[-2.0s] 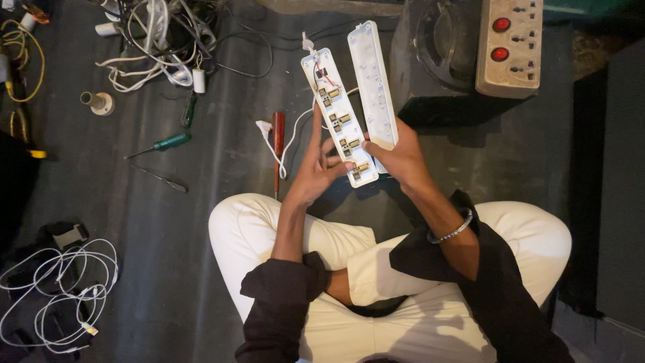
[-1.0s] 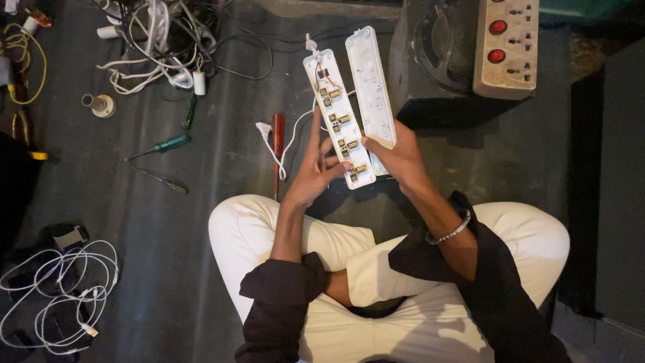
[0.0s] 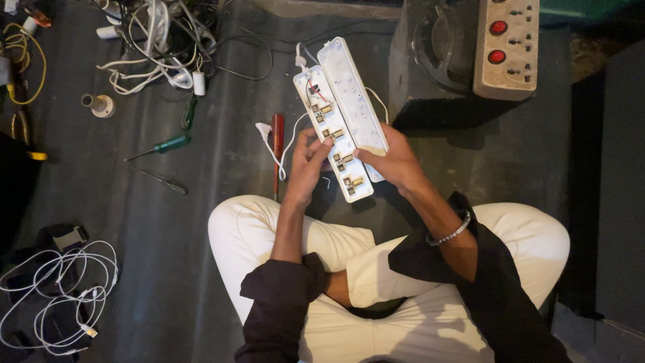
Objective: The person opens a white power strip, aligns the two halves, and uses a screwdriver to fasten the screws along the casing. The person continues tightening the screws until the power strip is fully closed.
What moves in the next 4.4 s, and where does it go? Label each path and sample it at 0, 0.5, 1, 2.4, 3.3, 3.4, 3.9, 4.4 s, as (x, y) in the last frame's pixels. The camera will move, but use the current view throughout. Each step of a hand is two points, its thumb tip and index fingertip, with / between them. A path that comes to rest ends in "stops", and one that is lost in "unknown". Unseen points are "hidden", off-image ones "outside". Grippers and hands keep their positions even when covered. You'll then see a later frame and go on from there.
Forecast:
white power strip body with cord: (334, 134) (337, 137) (341, 139) (353, 155) (351, 161) stops
white power strip back cover: (353, 99) (366, 91) (361, 90) (378, 83) (368, 91) stops
left hand: (328, 142)/(324, 132) (334, 146)/(329, 134) (339, 148)/(334, 135) (349, 158)/(348, 145) (344, 149)/(344, 150) stops
right hand: (355, 153)/(357, 131) (357, 140)/(361, 126) (358, 143)/(360, 125) (363, 136)/(367, 120) (358, 146)/(364, 126) (358, 148)/(364, 127) (361, 147)/(364, 126) (363, 147)/(365, 126)

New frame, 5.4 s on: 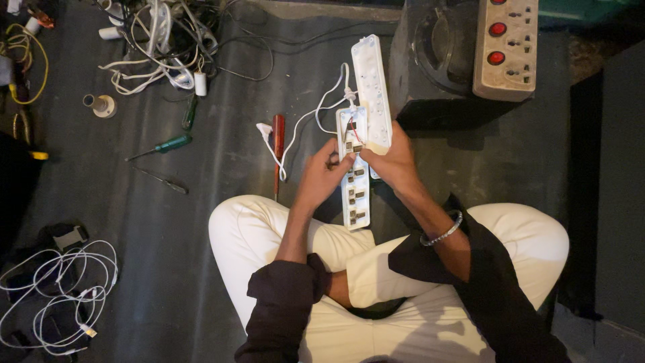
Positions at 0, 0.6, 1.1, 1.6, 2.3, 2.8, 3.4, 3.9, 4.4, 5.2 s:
left hand: (352, 156)/(350, 150) (344, 150)/(343, 153) (346, 150)/(343, 156) (347, 151)/(346, 152) (349, 154)/(349, 149) (346, 152)/(346, 151) (347, 151)/(346, 151) (349, 151)/(348, 152) (344, 150)/(346, 149) (341, 145)/(345, 137)
right hand: (363, 148)/(370, 124) (353, 157)/(363, 124) (356, 152)/(369, 124) (363, 150)/(369, 127) (364, 147)/(367, 127) (361, 150)/(366, 126) stops

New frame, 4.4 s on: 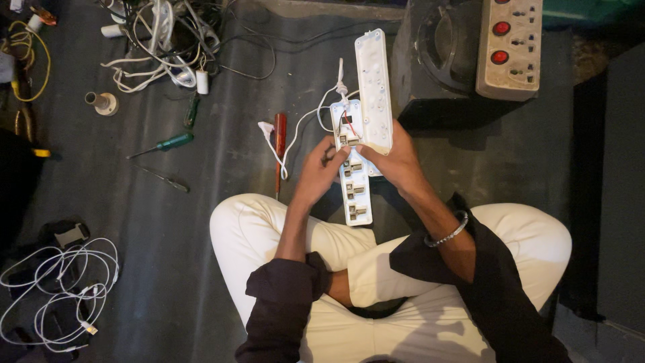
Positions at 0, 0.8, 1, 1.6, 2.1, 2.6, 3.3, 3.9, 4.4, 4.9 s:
white power strip body with cord: (352, 163) (351, 164) (351, 165) (350, 167) (347, 163) (329, 147) (326, 142) (324, 144) (330, 149) (336, 155)
white power strip back cover: (374, 92) (371, 94) (370, 94) (368, 95) (371, 93) (352, 93) (332, 132) (330, 137) (337, 141) (342, 147)
left hand: (345, 150)/(347, 148) (342, 145)/(346, 137) (342, 146)/(346, 140) (335, 143)/(344, 145) (332, 140)/(341, 141) (301, 128)/(315, 122) (313, 134)/(318, 123) (322, 136)/(316, 127) (335, 144)/(322, 127) (322, 135)/(330, 126)
right hand: (359, 150)/(367, 122) (358, 150)/(366, 125) (358, 150)/(366, 123) (357, 153)/(364, 127) (362, 142)/(367, 126) (372, 130)/(369, 122) (347, 168)/(361, 141) (347, 177)/(361, 134) (345, 170)/(355, 127) (341, 162)/(340, 123)

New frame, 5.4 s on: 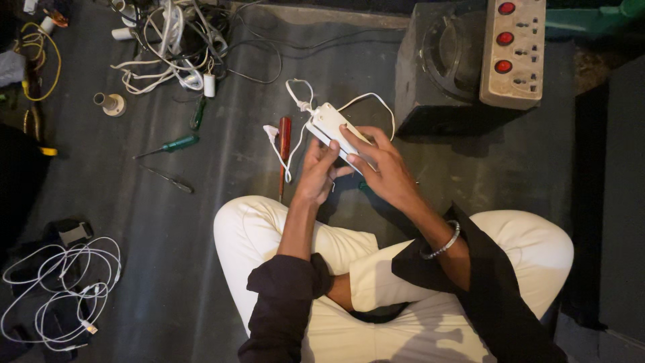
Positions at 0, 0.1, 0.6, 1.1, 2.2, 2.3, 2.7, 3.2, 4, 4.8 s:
white power strip body with cord: (339, 152) (339, 153) (340, 153) (343, 156) (355, 158) (355, 155) (344, 145) (334, 142) (318, 131) (310, 125)
white power strip back cover: (348, 143) (348, 144) (348, 143) (351, 146) (360, 152) (358, 149) (343, 149) (333, 144) (318, 128) (310, 122)
left hand: (334, 142)/(336, 129) (335, 143)/(336, 129) (335, 143)/(337, 126) (339, 145)/(337, 126) (327, 137)/(336, 122) (324, 136)/(326, 120) (323, 135)/(325, 122) (327, 139)/(320, 133) (351, 145)/(332, 131) (346, 143)/(329, 133)
right hand: (351, 159)/(344, 130) (351, 160)/(343, 129) (350, 159)/(347, 131) (353, 159)/(348, 132) (350, 172)/(337, 143) (350, 162)/(370, 113) (363, 153)/(365, 145) (368, 157)/(366, 154) (363, 159)/(361, 153) (363, 127)/(364, 112)

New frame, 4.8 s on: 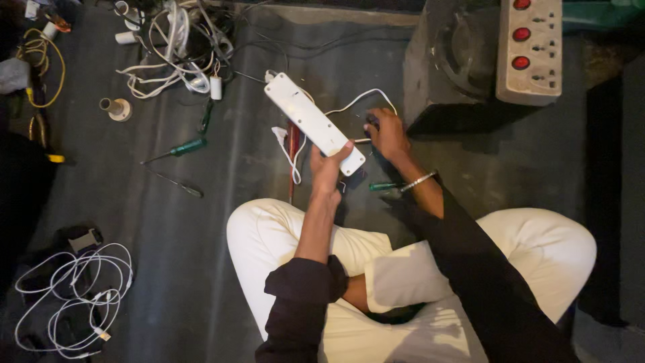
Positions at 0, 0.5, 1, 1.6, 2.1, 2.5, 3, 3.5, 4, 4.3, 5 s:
left hand: (352, 144)/(334, 133) (349, 147)/(337, 136) (344, 147)/(332, 130) (346, 147)/(346, 131) (315, 136)/(335, 119) (294, 141)/(330, 118) stops
right hand: (368, 127)/(369, 112) (356, 118)/(359, 113) (370, 141)/(370, 133) (373, 165)/(371, 160) (365, 173)/(359, 165) (360, 175)/(364, 170) (360, 178)/(362, 170) (360, 175)/(360, 164) (359, 181)/(359, 172) (361, 182)/(360, 175) (363, 189)/(352, 179)

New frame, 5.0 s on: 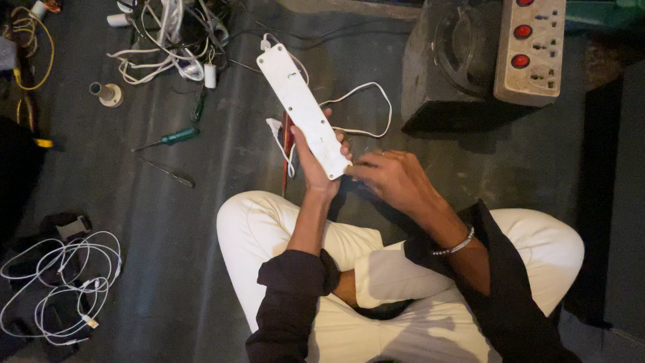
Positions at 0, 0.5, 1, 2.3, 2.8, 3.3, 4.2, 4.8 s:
white power strip back cover: (304, 112) (301, 113) (301, 114) (305, 112) (308, 114) (306, 115) (322, 112) (321, 110)
green-handled screwdriver: hidden (381, 182) (384, 131) (352, 156) (353, 158) (354, 160) (371, 148) (367, 158)
left hand: (290, 129)/(330, 113) (286, 128)/(326, 112) (286, 129)/(324, 111) (290, 126)/(328, 111) (293, 127)/(332, 112) (293, 127)/(329, 113) (312, 128)/(339, 124) (311, 125)/(329, 125)
right hand: (360, 182)/(350, 171) (371, 179)/(375, 178) (397, 128)/(401, 110) (356, 168)/(359, 145) (353, 170)/(361, 151) (354, 174)/(356, 158) (367, 151)/(370, 133) (390, 166)/(367, 156)

